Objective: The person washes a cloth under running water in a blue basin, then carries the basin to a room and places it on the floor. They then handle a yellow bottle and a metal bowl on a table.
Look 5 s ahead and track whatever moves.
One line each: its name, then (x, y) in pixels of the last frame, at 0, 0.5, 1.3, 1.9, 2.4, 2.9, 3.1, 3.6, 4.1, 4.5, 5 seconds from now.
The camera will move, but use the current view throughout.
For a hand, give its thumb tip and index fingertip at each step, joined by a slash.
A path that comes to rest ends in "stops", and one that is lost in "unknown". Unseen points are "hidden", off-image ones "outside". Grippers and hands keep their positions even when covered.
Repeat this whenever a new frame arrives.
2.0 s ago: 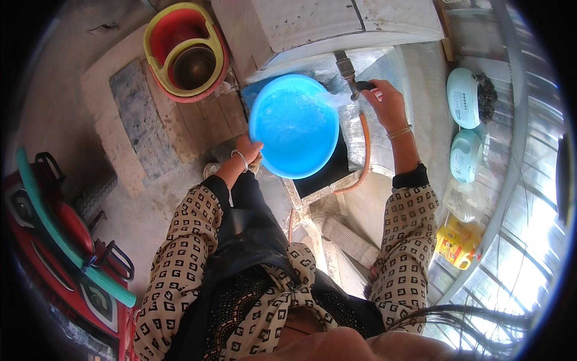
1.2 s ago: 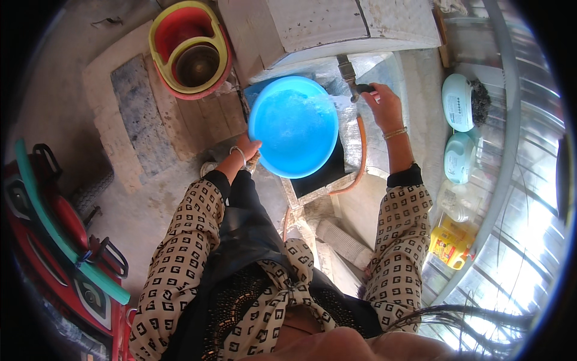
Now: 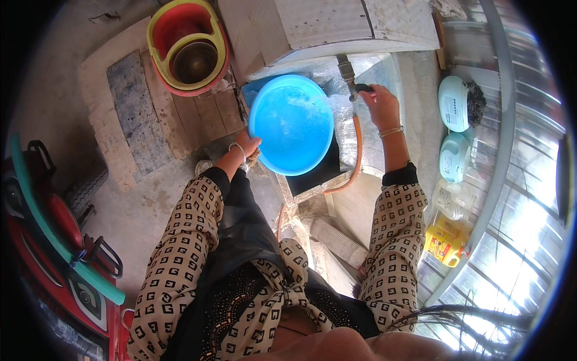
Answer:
blue plastic basin: (291, 125) (291, 125) (282, 127) (295, 162) (328, 246) (330, 300) (324, 316) (304, 339) (289, 355) outside outside
small beige cloth: (253, 156) (254, 157) (230, 159) (229, 172) (294, 255) (327, 291) (334, 299) (318, 324) (302, 345) (283, 357) outside
left hand: (260, 138)/(258, 132) (260, 138)/(259, 131) (241, 144)/(240, 142) (245, 159)/(245, 154) (319, 225)/(319, 216) (337, 280)/(336, 278) (335, 303)/(334, 301) (318, 327)/(317, 326) (301, 348)/(300, 347) (281, 359)/(280, 358) outside
right hand: (363, 93)/(370, 89) (360, 91)/(372, 101) (308, 155)/(307, 150) (295, 207)/(297, 196) (306, 271)/(310, 264) (310, 316)/(313, 312) (303, 325)/(303, 322) (292, 345)/(290, 343) (277, 357)/(276, 356) outside outside

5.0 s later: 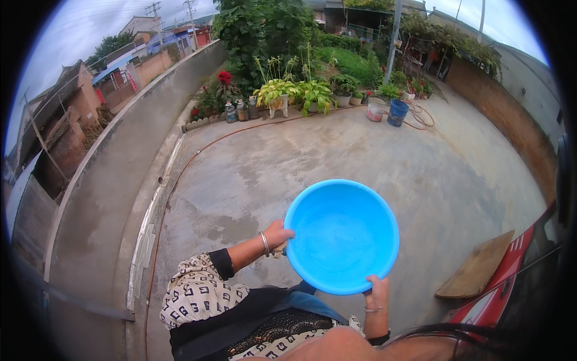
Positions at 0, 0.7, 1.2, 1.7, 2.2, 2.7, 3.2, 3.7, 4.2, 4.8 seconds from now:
blue plastic basin: (342, 236) (441, 163) (480, 153) (502, 158) (520, 170) (533, 180) (548, 183) (558, 189) hidden hidden
small beige cloth: (279, 250) (410, 163) (459, 144) (488, 146) (508, 158) (524, 169) (542, 172) (554, 179) hidden hidden
left hand: (294, 234)/(294, 235) (416, 156)/(416, 157) (463, 141)/(463, 142) (491, 145)/(491, 147) (511, 159)/(511, 160) (527, 170)/(527, 171) (544, 173)/(543, 175) (555, 180)/(554, 181) unknown
right hand: (369, 277)/(373, 266) (457, 184)/(455, 182) (488, 168)/(486, 168) (507, 170)/(507, 171) (523, 179)/(522, 181) (536, 188)/(536, 189) (550, 190)/(549, 192) (560, 196)/(559, 197) unknown

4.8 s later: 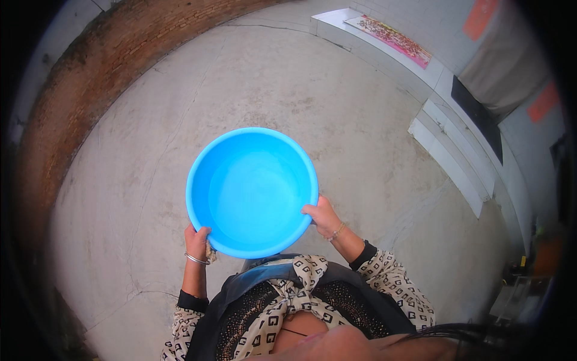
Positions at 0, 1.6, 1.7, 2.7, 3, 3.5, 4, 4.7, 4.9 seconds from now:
blue plastic basin: (252, 192) (255, 11) (257, 9) outside outside outside outside outside outside
small beige cloth: (211, 255) (236, 22) (238, 20) outside outside outside outside outside outside
left hand: (208, 213)/(210, 206) (238, 17)/(239, 18) (240, 16)/(241, 16) outside outside outside outside outside outside
right hand: (299, 196)/(296, 187) (269, 12)/(270, 13) (270, 11)/(271, 12) outside outside outside outside outside outside

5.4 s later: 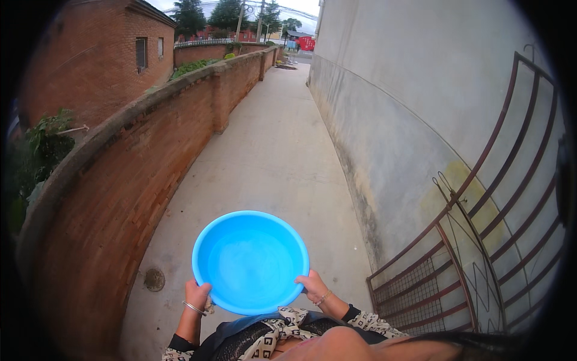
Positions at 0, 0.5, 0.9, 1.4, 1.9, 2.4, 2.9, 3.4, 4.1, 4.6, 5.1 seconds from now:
blue plastic basin: (251, 263) (245, 157) (250, 120) (253, 96) (257, 84) (264, 74) (267, 68) (272, 65) (278, 61) (280, 59) (284, 58)
small beige cloth: (209, 307) (214, 184) (226, 133) (236, 102) (244, 87) (253, 76) (257, 70) (264, 66) (270, 61) (274, 59) (277, 57)
left hand: (208, 284)/(209, 280) (216, 169)/(216, 169) (228, 125)/(228, 126) (238, 97)/(238, 98) (245, 84)/(245, 85) (254, 74)/(254, 75) (258, 67)/(258, 68) (265, 64)/(264, 65) (271, 60)/(271, 61) (274, 58)/(274, 59) (278, 57)/(278, 57)
right hand: (296, 278)/(294, 270) (273, 167)/(273, 165) (270, 129)/(269, 129) (268, 101)/(268, 102) (269, 87)/(269, 88) (273, 77)/(273, 78) (275, 71)/(275, 72) (279, 67)/(279, 68) (283, 63)/(284, 63) (285, 60)/(285, 61) (288, 59)/(288, 60)

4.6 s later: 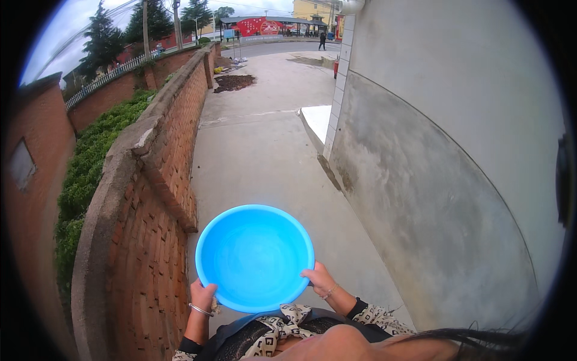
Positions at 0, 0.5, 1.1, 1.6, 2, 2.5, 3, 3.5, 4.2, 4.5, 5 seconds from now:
blue plastic basin: (255, 258) (252, 156) (268, 103) (290, 85) (308, 79) (332, 73) (352, 68) (371, 70) (396, 74) (404, 74) (418, 80)
small beige cloth: (215, 307) (218, 180) (242, 115) (268, 89) (288, 81) (315, 72) (337, 67) (357, 68) (385, 74) (395, 74) (409, 78)
left hand: (213, 285)/(214, 279) (222, 166)/(223, 166) (246, 108)/(246, 109) (273, 85)/(273, 87) (293, 78)/(293, 79) (318, 70)/(319, 72) (342, 66)/(342, 69) (361, 67)/(361, 70) (388, 73)/(388, 75) (397, 73)/(397, 75) (411, 78)/(411, 79)
right hand: (301, 273)/(298, 264) (282, 169)/(282, 167) (286, 110)/(286, 111) (302, 91)/(303, 92) (317, 85)/(319, 86) (339, 78)/(341, 79) (358, 72)/(359, 73) (377, 73)/(378, 74) (401, 76)/(403, 77) (410, 77)/(411, 78) (422, 82)/(423, 83)

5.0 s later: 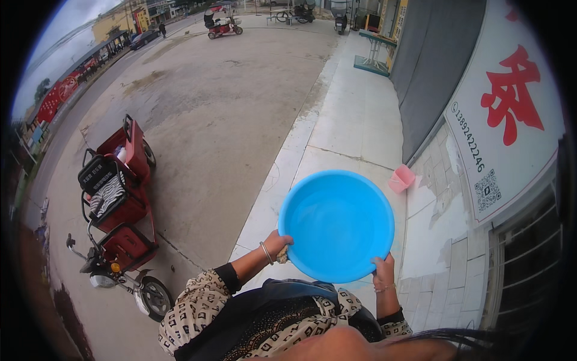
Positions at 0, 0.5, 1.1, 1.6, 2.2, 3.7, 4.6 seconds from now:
blue plastic basin: (336, 226) (354, 130) (370, 82) (377, 66) (388, 57) (431, 65) (460, 84)
small beige cloth: (283, 255) (314, 148) (345, 87) (358, 68) (371, 54) (420, 58) hidden
left hand: (292, 241)/(295, 237) (321, 137)/(322, 136) (349, 82)/(350, 84) (361, 65)/(361, 67) (375, 53)/(375, 55) (424, 59)/(425, 61) (455, 81)/(455, 81)
right hand: (373, 259)/(375, 246) (382, 149)/(381, 146) (388, 94)/(388, 94) (391, 75)/(391, 75) (397, 64)/(398, 65) (429, 66)/(431, 68) (458, 81)/(458, 84)

